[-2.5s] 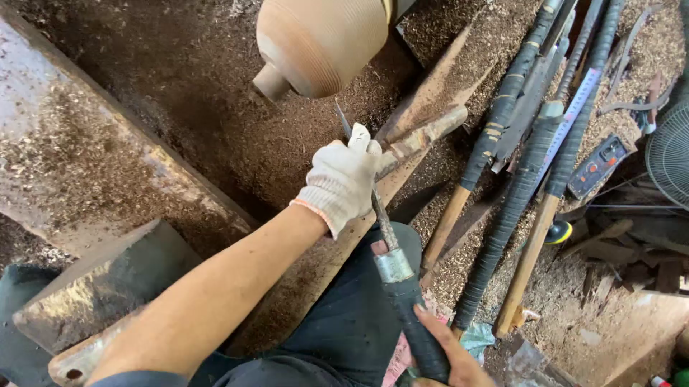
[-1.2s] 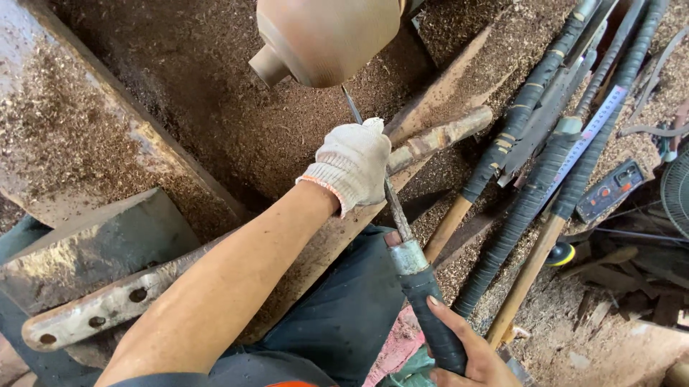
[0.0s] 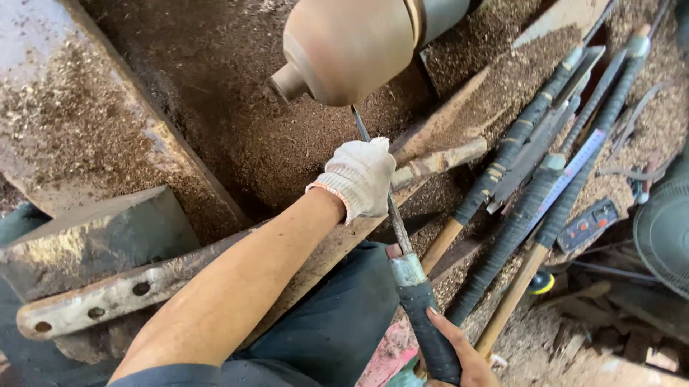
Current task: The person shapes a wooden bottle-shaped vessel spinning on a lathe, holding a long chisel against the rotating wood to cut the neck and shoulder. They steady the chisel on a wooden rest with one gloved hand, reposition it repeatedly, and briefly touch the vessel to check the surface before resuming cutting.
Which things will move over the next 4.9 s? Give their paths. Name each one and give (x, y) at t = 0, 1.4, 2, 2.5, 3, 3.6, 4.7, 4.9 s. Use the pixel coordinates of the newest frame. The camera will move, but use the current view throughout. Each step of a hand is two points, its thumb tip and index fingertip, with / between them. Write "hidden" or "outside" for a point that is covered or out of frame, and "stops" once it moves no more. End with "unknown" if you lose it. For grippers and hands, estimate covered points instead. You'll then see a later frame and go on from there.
long chisel with black-wrapped handle: (405, 254) (403, 247) (401, 256) (399, 268) (397, 267) (376, 272) (372, 259) (375, 258)
wooden tool rest bar with holes: (264, 230) (240, 237) (272, 235) (307, 244) (307, 244) (272, 225) (255, 234) (254, 240)
left hand: (377, 199)/(372, 178) (364, 196)/(360, 181) (381, 198)/(387, 178) (387, 80)/outside (370, 145)/(347, 76) (358, 191)/(372, 158) (342, 213)/(341, 189) (344, 215)/(340, 190)
right hand: (431, 358)/(433, 317) (442, 354)/(443, 310) (406, 375)/(421, 317) (425, 337)/(415, 326) (416, 351)/(423, 324) (388, 378)/(406, 332) (402, 341)/(397, 325) (413, 338)/(402, 317)

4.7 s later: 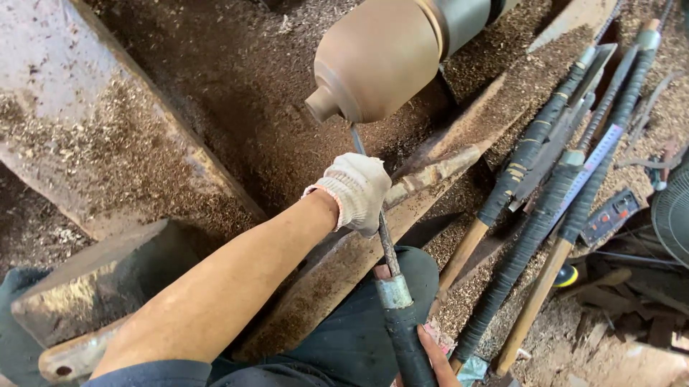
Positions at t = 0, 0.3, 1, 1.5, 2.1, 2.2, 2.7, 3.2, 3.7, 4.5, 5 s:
long chisel with black-wrapped handle: (391, 269) (395, 268) (396, 264) (394, 269) (393, 269) (394, 268) (400, 262) (398, 265) (389, 271) (398, 257) (399, 252)
wooden tool rest bar with holes: (282, 249) (282, 255) (276, 255) (280, 246) (276, 255) (271, 252) (265, 256) (273, 249) (281, 254) (259, 258) (263, 257)
right hand: (423, 346)/(417, 331) (433, 344)/(422, 323) (428, 346)/(432, 318) (418, 363)/(426, 330) (420, 356)/(417, 332) (432, 333)/(417, 329) (441, 318)/(419, 325) (436, 343)/(422, 331) (390, 386)/(414, 340) (445, 321)/(421, 327) (444, 307)/(414, 319)

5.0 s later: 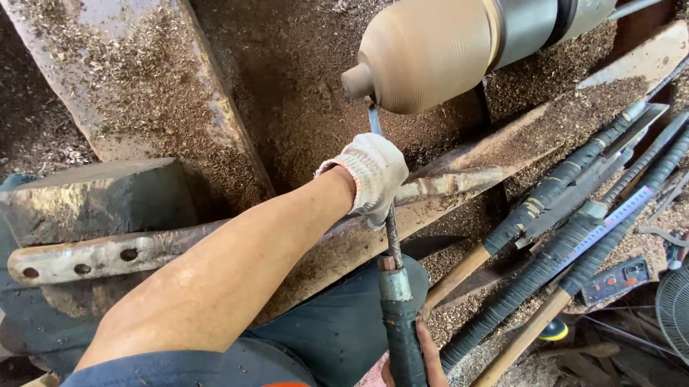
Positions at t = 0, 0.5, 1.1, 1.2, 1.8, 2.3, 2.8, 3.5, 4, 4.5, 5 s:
long chisel with black-wrapped handle: (394, 259) (394, 258) (393, 267) (393, 272) (374, 274) (379, 272) (380, 271) (383, 271) (381, 275) (383, 277) (380, 270)
wooden tool rest bar with holes: (258, 224) (264, 220) (270, 221) (278, 223) (285, 235) (294, 230) (299, 223) (297, 227) (291, 231) (291, 236) (282, 227)
left hand: (368, 221)/(373, 191) (369, 221)/(374, 191) (370, 223)/(373, 196) (373, 222)/(376, 197) (373, 221)/(377, 192) (372, 221)/(382, 193) (374, 218)/(397, 188) (372, 219)/(392, 188) (371, 229)/(375, 197) (375, 229)/(380, 195) (366, 223)/(372, 194)
right hand: (423, 327)/(390, 330) (420, 327)/(389, 325) (408, 363)/(406, 341) (406, 369)/(396, 346) outside/(375, 351) outside/(385, 349) (393, 362)/(372, 345) outside/(392, 346) outside/(386, 358) outside/(388, 358) (394, 365)/(372, 358)

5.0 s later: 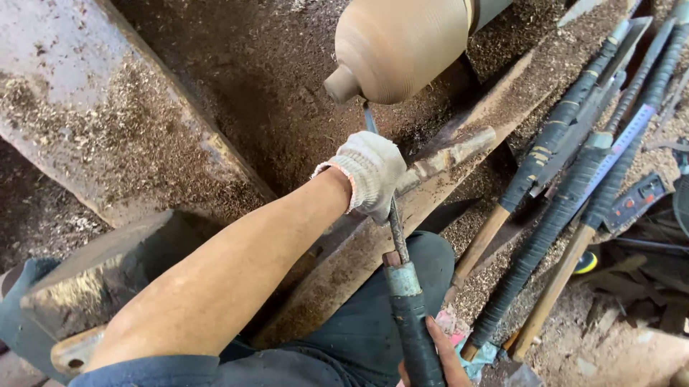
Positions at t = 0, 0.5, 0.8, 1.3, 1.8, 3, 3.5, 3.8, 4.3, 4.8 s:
long chisel with black-wrapped handle: (399, 255) (404, 251) (406, 250) (405, 249) (408, 264) (416, 247) (418, 244) (418, 246) (416, 252) (411, 255)
wooden tool rest bar with holes: (296, 242) (295, 237) (296, 238) (297, 232) (314, 238) (301, 234) (307, 229) (304, 233) (294, 238) (300, 243)
left hand: (374, 216)/(373, 187) (379, 215)/(380, 185) (381, 213)/(381, 186) (382, 210)/(379, 179) (386, 208)/(385, 186) (386, 204)/(387, 183) (387, 202)/(387, 183) (387, 201)/(388, 183) (381, 206)/(381, 186) (378, 207)/(378, 187)
right hand: (437, 338)/(414, 337) (448, 328)/(426, 313) (450, 325)/(428, 304) (447, 330)/(429, 311) (440, 358)/(427, 344) unknown

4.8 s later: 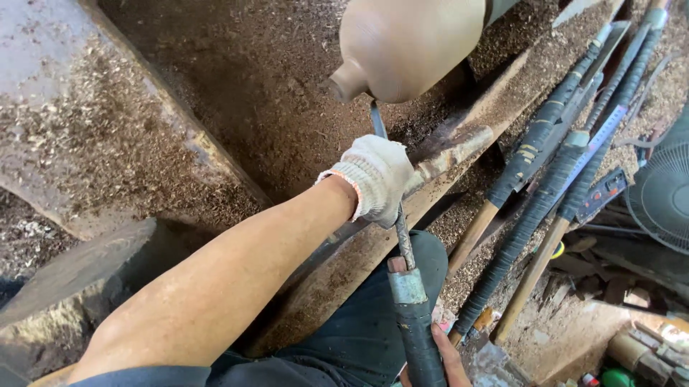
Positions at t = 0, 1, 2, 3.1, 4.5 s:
long chisel with black-wrapped handle: (406, 259) (406, 250) (406, 254) (420, 260) (416, 254)
wooden tool rest bar with holes: (296, 253) (292, 249) (295, 247) (314, 242) (310, 253)
left hand: (381, 215)/(380, 192) (386, 210)/(387, 188) (386, 219)/(384, 190) (403, 210)/(400, 178) (405, 224)/(399, 200)
right hand: (436, 328)/(417, 332) (440, 332)/(422, 313) (437, 320)/(414, 324) (431, 366)/(450, 320) (451, 321)/(437, 311)

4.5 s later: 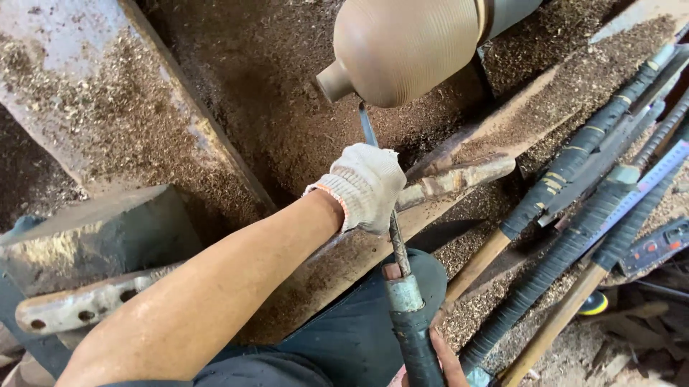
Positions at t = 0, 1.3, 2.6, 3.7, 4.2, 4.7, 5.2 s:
long chisel with black-wrapped handle: (401, 266) (410, 278) (409, 277) (424, 265) (409, 271) (393, 277) (412, 274)
wooden tool rest bar with holes: (274, 236) (291, 227) (281, 232) (259, 243) (272, 231) (272, 240) (262, 235)
left hand: (372, 223)/(371, 199) (391, 210)/(387, 194) (388, 219)/(388, 198) (379, 223)/(376, 200) (383, 229)/(384, 195) (375, 233)/(379, 199) (380, 233)/(378, 200)
right hand: (440, 348)/(427, 336) (434, 356)/(414, 365) (434, 350)/(412, 361) (466, 331)/(443, 336) unknown

